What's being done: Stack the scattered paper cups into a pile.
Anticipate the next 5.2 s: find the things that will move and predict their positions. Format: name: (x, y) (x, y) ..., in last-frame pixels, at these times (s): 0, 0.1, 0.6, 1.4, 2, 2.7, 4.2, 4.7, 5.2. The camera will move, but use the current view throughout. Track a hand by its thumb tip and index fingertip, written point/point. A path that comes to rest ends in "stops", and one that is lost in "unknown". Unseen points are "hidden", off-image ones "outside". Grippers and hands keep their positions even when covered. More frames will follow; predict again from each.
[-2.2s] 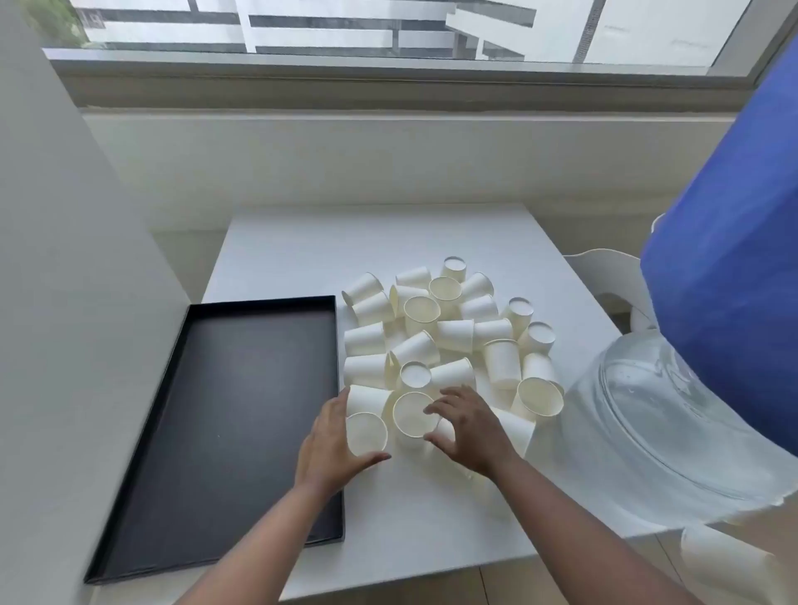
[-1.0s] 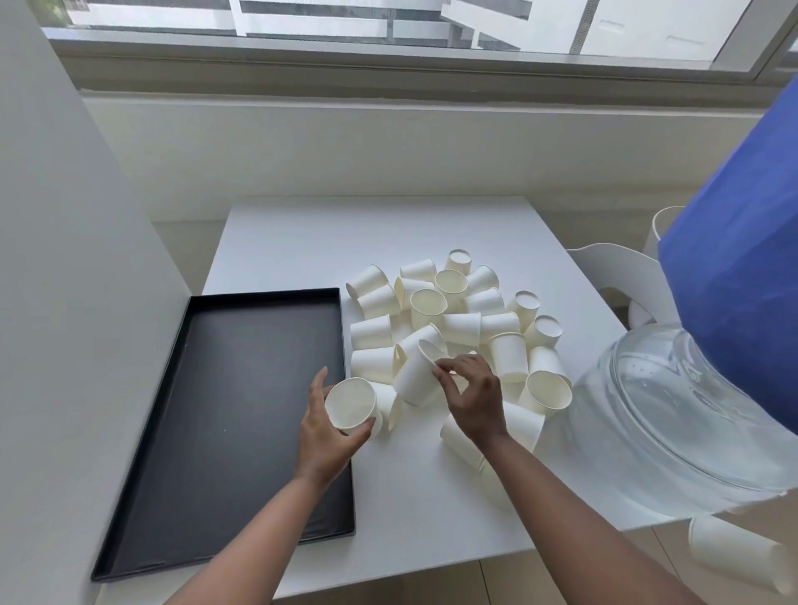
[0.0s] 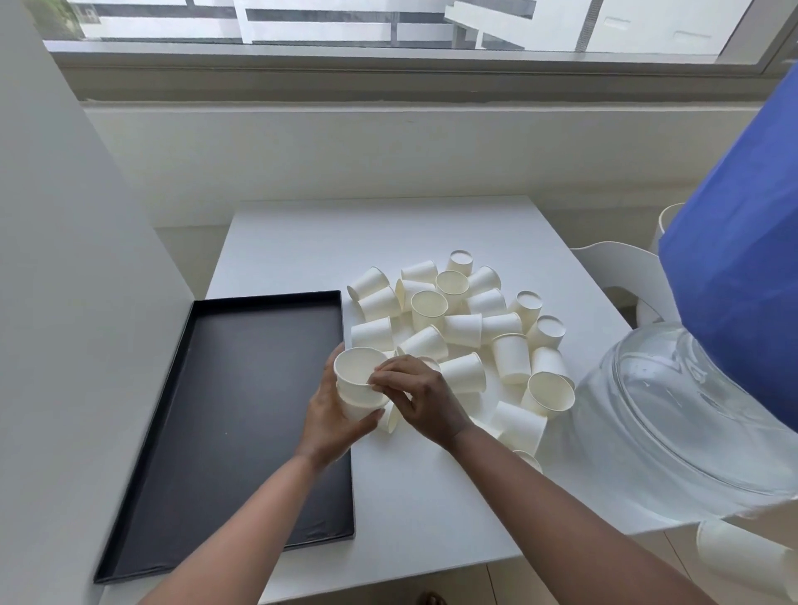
white paper cup: (359, 402) (358, 399) (380, 405) (412, 424) (411, 431) (418, 412) (365, 393) (370, 393) (383, 400)
white paper cup: (526, 463) (526, 463) (526, 463) (516, 487) (527, 401) (460, 379) hidden hidden hidden
white paper cup: (484, 429) (484, 429) (484, 429) (484, 429) (484, 429) (484, 429) (429, 472) (450, 357) (419, 367)
left hand: (385, 409)/(350, 345) (382, 406)/(344, 344) (401, 420)/(377, 385) (439, 441)/(397, 371) (430, 445)/(391, 379) (447, 422)/(391, 352) (392, 404)/(348, 358) (398, 410)/(365, 376) (412, 416)/(385, 372)
right hand: (379, 383)/(372, 377) (383, 387)/(374, 383) (447, 393)/(445, 384) (506, 491)/(508, 451) (492, 381)/(520, 364) (426, 369)/(440, 356) (438, 458)/(422, 438) (471, 341)/(466, 331) (435, 345)/(422, 336)

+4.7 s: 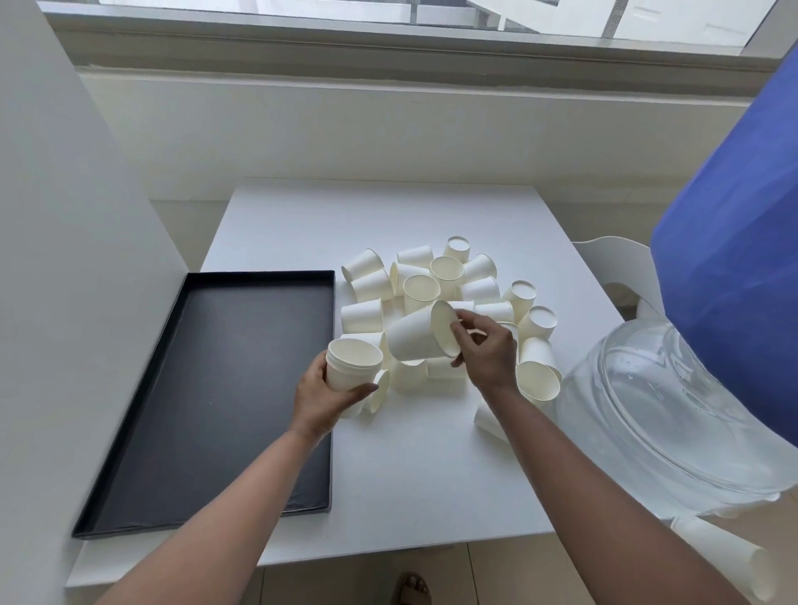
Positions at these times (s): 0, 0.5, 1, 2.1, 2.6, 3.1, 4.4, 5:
white paper cup: (352, 371) (363, 378) (373, 376) (384, 370) (377, 363) (390, 370) (391, 365) (390, 359)
white paper cup: (421, 333) (389, 340) (383, 357) hidden hidden hidden hidden hidden
white paper cup: (490, 422) (490, 422) (490, 422) (496, 421) (476, 416) (419, 318) hidden hidden
white paper cup: (536, 384) (536, 384) (536, 384) (536, 384) (536, 384) (536, 384) (534, 378) (469, 305)
left hand: (378, 388)/(349, 354) (390, 394)/(368, 350) (399, 396)/(378, 354) (404, 386)/(389, 353) (397, 378)/(384, 352) (407, 397)/(395, 355) (409, 392)/(392, 351) (410, 384)/(390, 347)
right hand: (455, 324)/(451, 315) (419, 326)/(407, 318) (403, 348)/(393, 339) (525, 410)/(485, 391) (489, 413)/(480, 409) (453, 304)/(448, 297) (516, 384)/(522, 378) (487, 311)/(483, 307)

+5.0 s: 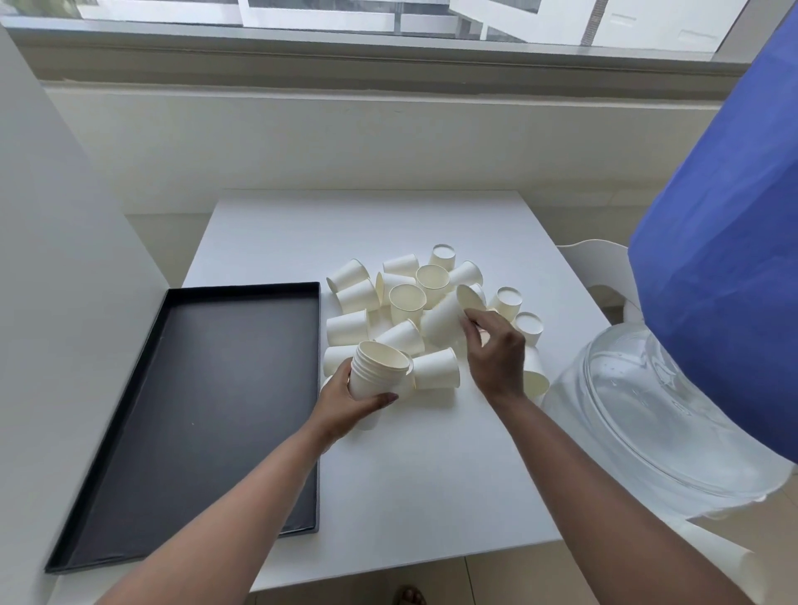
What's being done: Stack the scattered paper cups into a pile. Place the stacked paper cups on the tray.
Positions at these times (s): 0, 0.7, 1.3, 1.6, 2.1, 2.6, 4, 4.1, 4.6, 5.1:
white paper cup: (375, 373) (361, 367) (315, 362) (282, 372) (253, 388) (157, 451) (129, 456) (121, 470) (91, 510) (88, 513)
white paper cup: (451, 316) (366, 346) hidden hidden hidden hidden hidden hidden hidden hidden
left hand: (395, 398)/(375, 360) (386, 390)/(363, 352) (343, 375)/(309, 344) (294, 367)/(242, 342) (218, 406)/(229, 394) (185, 522)/(170, 496) (171, 590)/(154, 582) (174, 566)/(159, 566) (169, 526)/(164, 514) (184, 578)/(165, 571)
right hand: (470, 320)/(467, 317) (388, 343)/(376, 341) (341, 350)/(359, 322) (286, 412)/(304, 331) (244, 416)/(244, 356) (188, 448)/(124, 448) (92, 464)/(99, 427) (89, 470)/(95, 442) (65, 494)/(78, 480) (107, 450)/(116, 445)

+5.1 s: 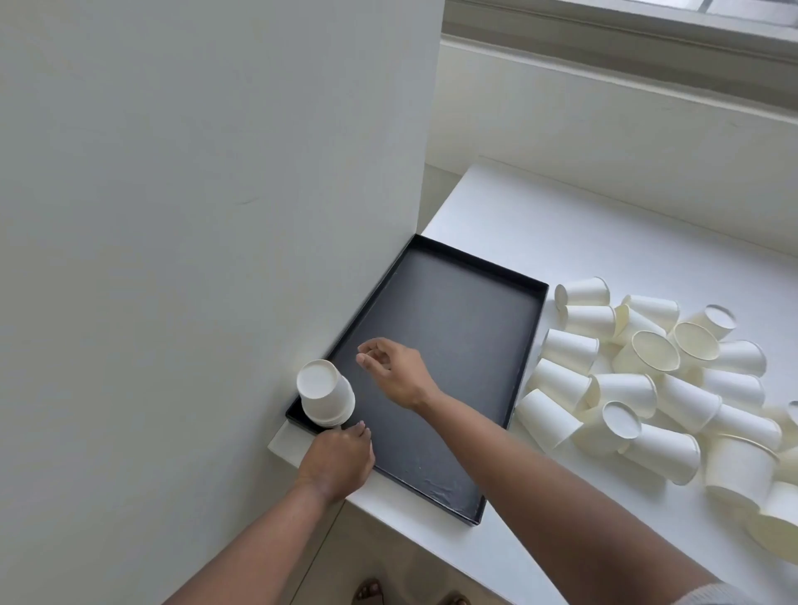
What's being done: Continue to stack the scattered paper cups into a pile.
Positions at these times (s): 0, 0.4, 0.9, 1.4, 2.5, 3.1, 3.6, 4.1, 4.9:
white paper cup: (547, 419) (547, 419) (542, 432) (565, 457) (534, 377) (575, 384) (556, 385) (564, 376) (568, 376)
white paper cup: (610, 428) (610, 428) (610, 428) (610, 428) (621, 417) (619, 344) (598, 354) (610, 361) hidden
white paper cup: (663, 453) (663, 453) (663, 453) (663, 453) (663, 453) (663, 453) (663, 453) (663, 453) (658, 474)
left hand: (360, 485)/(352, 471) (415, 449)/(423, 412) (517, 437)/(522, 389) (581, 497)/(580, 417) (555, 407)/(540, 364) (597, 414)/(581, 368) (582, 404)/(563, 369) (586, 406)/(574, 366) (585, 403)/(577, 362)
right hand: (359, 356)/(360, 353) (525, 401)/(495, 372) (570, 427)/(546, 416) (588, 430)/(567, 413) (624, 433)/(629, 391) (627, 352)/(634, 344) (587, 379)/(614, 336) (590, 371)/(630, 333) (697, 451)/(730, 462)

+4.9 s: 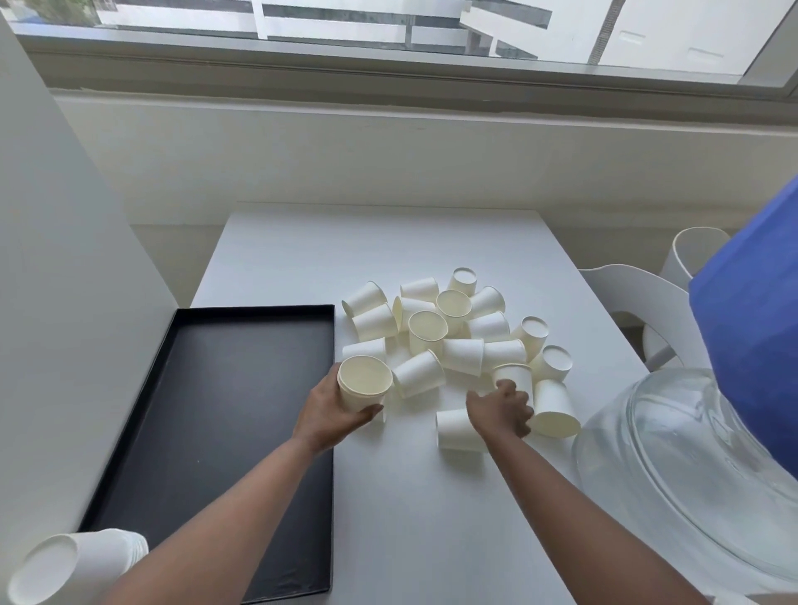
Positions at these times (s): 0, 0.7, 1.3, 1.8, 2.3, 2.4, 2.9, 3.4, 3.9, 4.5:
white paper cup: (364, 387) (368, 391) (350, 387) (315, 379) (307, 375) (314, 377) (334, 379) stops
white paper cup: (460, 429) (396, 340) (352, 371) hidden hidden hidden hidden hidden hidden hidden
white paper cup: hidden hidden hidden (365, 398) (378, 375) (382, 351) (345, 352) hidden hidden hidden
white paper cup: (418, 373) (418, 373) (418, 373) (418, 373) (418, 373) (418, 373) (418, 373) (418, 373) (417, 375) (365, 320)
left hand: (378, 407)/(359, 374) (383, 412)/(362, 381) (370, 402)/(351, 371) (337, 391)/(307, 371) (330, 388)/(296, 369) (334, 392)/(302, 373) (353, 395)/(330, 366) (357, 394)/(333, 364) (348, 392)/(322, 367) (348, 396)/(328, 365)
right hand: (474, 396)/(500, 390) (420, 335)/(414, 313) (373, 387)/(347, 370) (383, 393)/(385, 399) (402, 365)/(394, 370) (407, 348)/(400, 354) (365, 364)/(346, 350) (401, 367)/(380, 336) (434, 385)/(440, 372) (391, 323)/(385, 312)

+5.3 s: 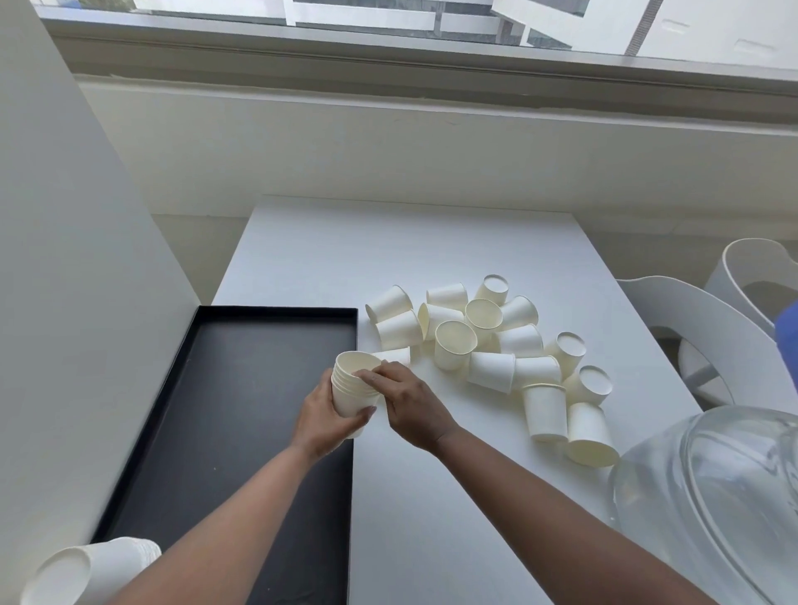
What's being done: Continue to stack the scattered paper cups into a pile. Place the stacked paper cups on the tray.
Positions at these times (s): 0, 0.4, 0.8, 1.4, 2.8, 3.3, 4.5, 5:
white paper cup: (354, 387) (344, 382) (334, 379) (340, 380) (230, 457) (184, 484) (145, 493) (145, 490)
white paper cup: (394, 358) (394, 358) (383, 366) (339, 340) hidden hidden hidden hidden
left hand: (375, 409)/(351, 374) (362, 404)/(335, 375) (353, 402)/(326, 375) (360, 399)/(331, 369) (227, 510)/(230, 504) (209, 566)/(200, 517) (214, 565)/(204, 518) (217, 549)/(208, 518)
right hand: (386, 388)/(360, 366) (401, 373)/(426, 358) (412, 373)/(409, 372) (379, 350)/(359, 333) (243, 485)/(210, 437) (150, 473)/(126, 473) (141, 502)/(85, 467) (220, 452)/(200, 382)

